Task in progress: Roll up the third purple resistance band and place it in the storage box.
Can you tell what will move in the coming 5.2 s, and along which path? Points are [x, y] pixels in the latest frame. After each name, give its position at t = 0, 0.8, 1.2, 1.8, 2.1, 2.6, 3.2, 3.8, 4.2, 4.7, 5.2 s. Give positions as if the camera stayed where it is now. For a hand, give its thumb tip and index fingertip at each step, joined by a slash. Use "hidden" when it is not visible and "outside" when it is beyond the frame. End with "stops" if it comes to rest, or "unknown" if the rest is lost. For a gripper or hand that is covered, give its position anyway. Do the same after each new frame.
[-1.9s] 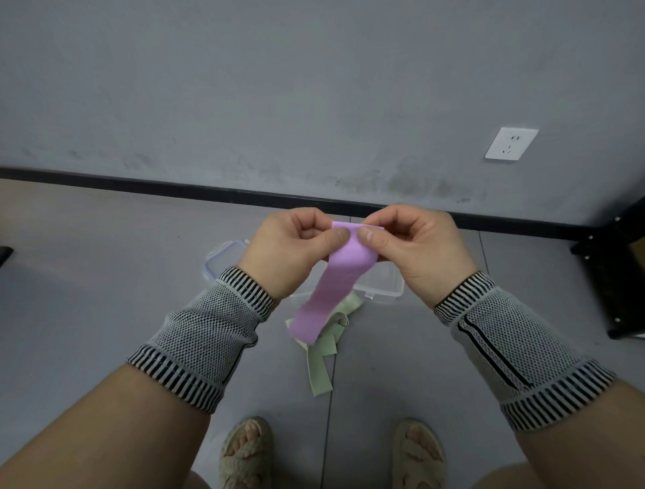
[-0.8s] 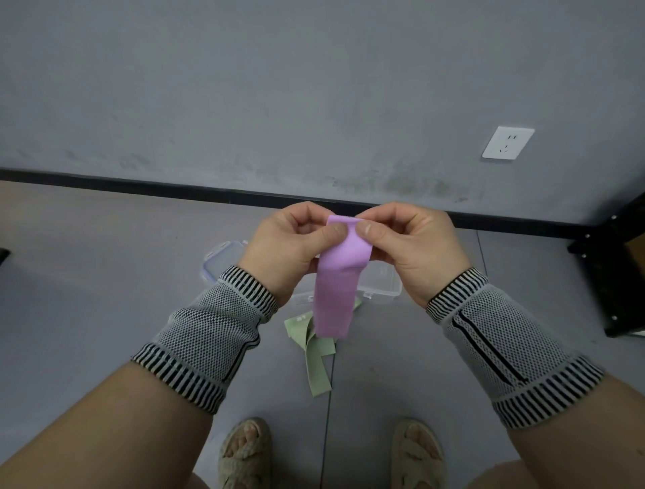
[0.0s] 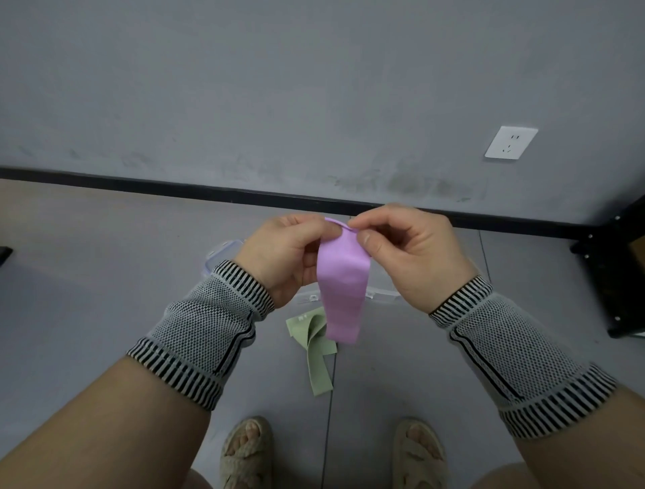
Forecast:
purple resistance band: [343, 274] [336, 276] [350, 274] [347, 278] [347, 277] [352, 284] [356, 277] [354, 278] [351, 277] [344, 270] [347, 269]
left hand: [339, 231]/[354, 234] [335, 228]/[341, 235] [346, 229]/[359, 231] [347, 232]/[349, 235] [351, 232]/[346, 227] [350, 237]/[352, 237] [349, 236]/[348, 235] [344, 238]/[345, 231] [347, 239]/[342, 225] [346, 234]/[345, 226] [356, 221]/[353, 227]
right hand: [361, 232]/[348, 224] [359, 233]/[350, 227] [354, 232]/[358, 228] [356, 234]/[355, 231] [358, 234]/[358, 228] [359, 242]/[361, 233] [357, 237]/[359, 231] [360, 241]/[365, 234] [359, 236]/[359, 230] [355, 239]/[359, 219] [359, 235]/[364, 224]

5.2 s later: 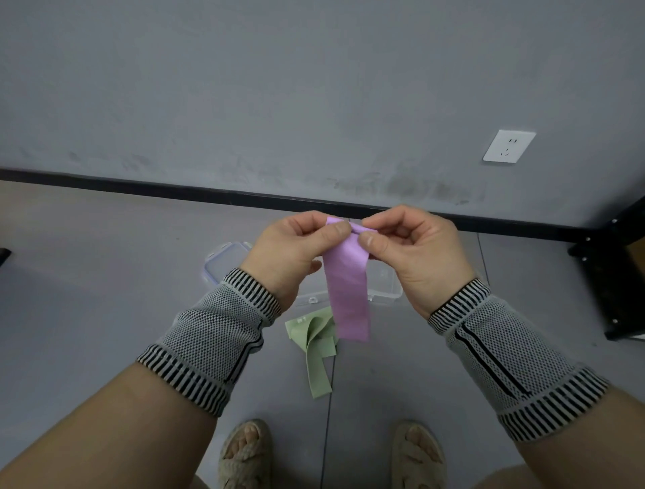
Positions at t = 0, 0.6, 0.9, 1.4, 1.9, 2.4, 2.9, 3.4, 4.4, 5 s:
purple resistance band: [347, 272] [338, 276] [326, 282] [331, 299] [334, 289] [355, 251] [327, 194] [344, 233] [328, 248] [327, 267]
left hand: [355, 225]/[353, 230] [345, 233]/[350, 237] [340, 237]/[340, 233] [341, 285]/[342, 255] [349, 262]/[344, 228] [330, 231]/[323, 250] [361, 220]/[340, 188] [335, 223]/[319, 236] [348, 229]/[334, 192] [354, 246]/[342, 201]
right hand: [358, 239]/[363, 228] [356, 242]/[363, 234] [355, 244]/[361, 227] [358, 320]/[329, 254] [357, 286]/[346, 242] [370, 236]/[388, 226] [368, 231]/[390, 228] [364, 233]/[379, 232] [337, 250]/[353, 246] [332, 287]/[334, 227]

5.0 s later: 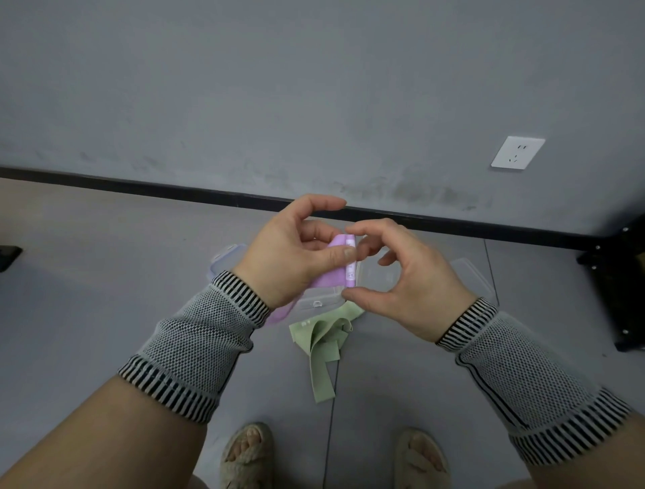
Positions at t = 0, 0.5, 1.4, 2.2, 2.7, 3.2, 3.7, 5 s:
purple resistance band: [335, 272] [345, 278] [353, 257] [354, 267] [358, 271] [361, 275] [353, 261] [365, 259]
left hand: [362, 251]/[351, 206] [364, 261]/[358, 227] [348, 230]/[345, 222] [351, 242]/[350, 233] [349, 236]/[348, 229] [348, 239]/[347, 223] [346, 238]/[348, 227] [352, 236]/[350, 225]
right hand: [340, 292]/[342, 232] [345, 285]/[349, 239] [373, 238]/[374, 226] [371, 237]/[372, 235] [374, 237]/[376, 224] [372, 238]/[375, 228] [372, 233]/[373, 218] [376, 236]/[376, 220]

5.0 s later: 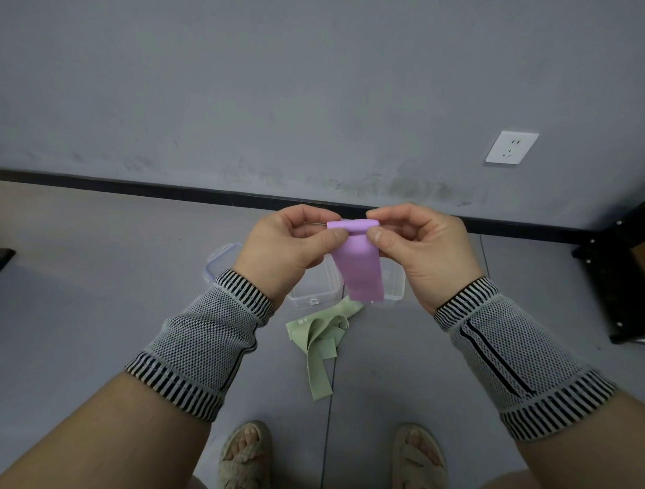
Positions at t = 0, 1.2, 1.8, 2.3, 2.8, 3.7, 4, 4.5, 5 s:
left hand: [343, 232]/[340, 222] [343, 232]/[335, 214] [342, 235]/[339, 230] [341, 229]/[337, 224] [337, 226]/[338, 220] [345, 239]/[346, 245] [342, 235]/[346, 246] [349, 225]/[343, 231] [336, 240]/[341, 222]
right hand: [367, 233]/[366, 216] [364, 235]/[368, 218] [367, 228]/[369, 215] [363, 222]/[364, 207] [364, 220]/[370, 209] [371, 213]/[372, 230] [366, 227]/[373, 227] [361, 238]/[369, 225] [366, 230]/[370, 216]

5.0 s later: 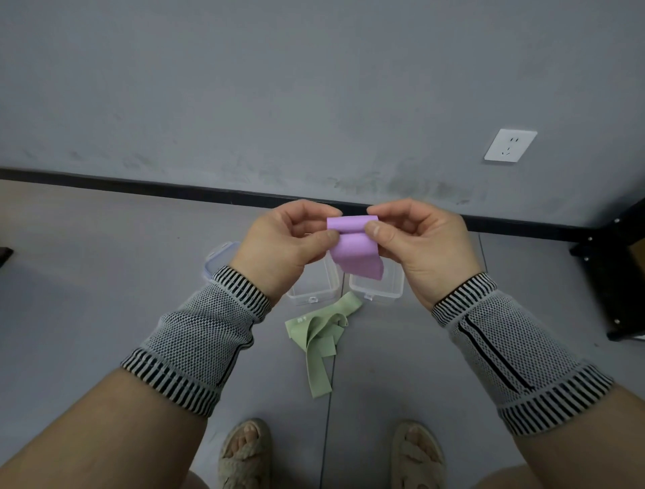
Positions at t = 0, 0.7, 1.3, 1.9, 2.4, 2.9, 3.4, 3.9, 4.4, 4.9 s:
purple resistance band: [354, 244] [349, 256] [341, 256] [337, 246] [336, 268] [338, 272] [329, 254] [336, 242] [341, 231] [338, 263]
left hand: [335, 237]/[340, 219] [337, 234]/[338, 220] [333, 230]/[337, 217] [342, 225]/[332, 211] [345, 249]/[337, 215] [354, 251]/[344, 229] [321, 248]/[314, 256] [316, 240]/[312, 221] [323, 227]/[322, 206] [359, 234]/[348, 246]
right hand: [365, 227]/[369, 213] [363, 230]/[364, 217] [359, 239]/[364, 222] [346, 256]/[364, 241] [335, 293]/[327, 227] [332, 297]/[333, 244] [349, 287]/[347, 233] [361, 269]/[360, 220] [362, 261]/[365, 211] [343, 285]/[341, 231]

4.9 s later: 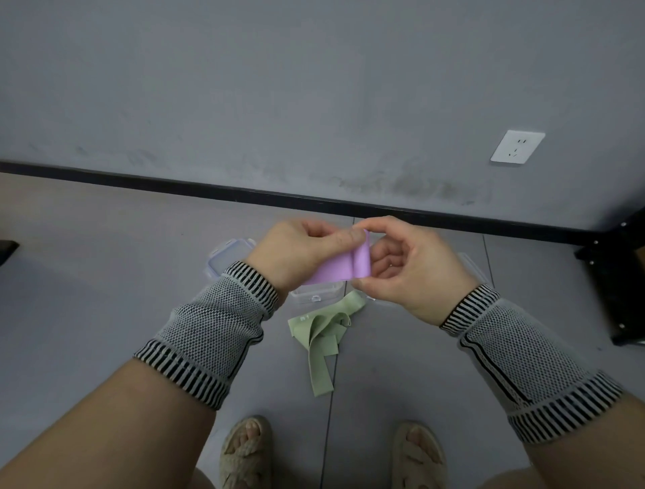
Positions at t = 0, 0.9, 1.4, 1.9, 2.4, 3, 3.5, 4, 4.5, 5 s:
purple resistance band: [346, 262] [342, 254] [346, 241] [363, 237] [360, 247] [358, 251] [361, 249] [358, 241] [356, 236] [356, 225]
left hand: [368, 233]/[356, 246] [359, 239]/[354, 237] [356, 225]/[349, 220] [353, 232]/[350, 229] [357, 240]/[347, 224] [349, 233]/[349, 227] [347, 231]/[350, 230] [343, 238]/[347, 220] [340, 224]/[344, 226] [343, 222]/[344, 216]
right hand: [351, 285]/[350, 230] [348, 277]/[344, 219] [349, 261]/[358, 197] [368, 242]/[371, 221] [371, 231]/[371, 218] [369, 236]/[372, 219] [370, 238]/[377, 223] [371, 230]/[373, 219] [369, 241]/[374, 217] [360, 229]/[363, 225]

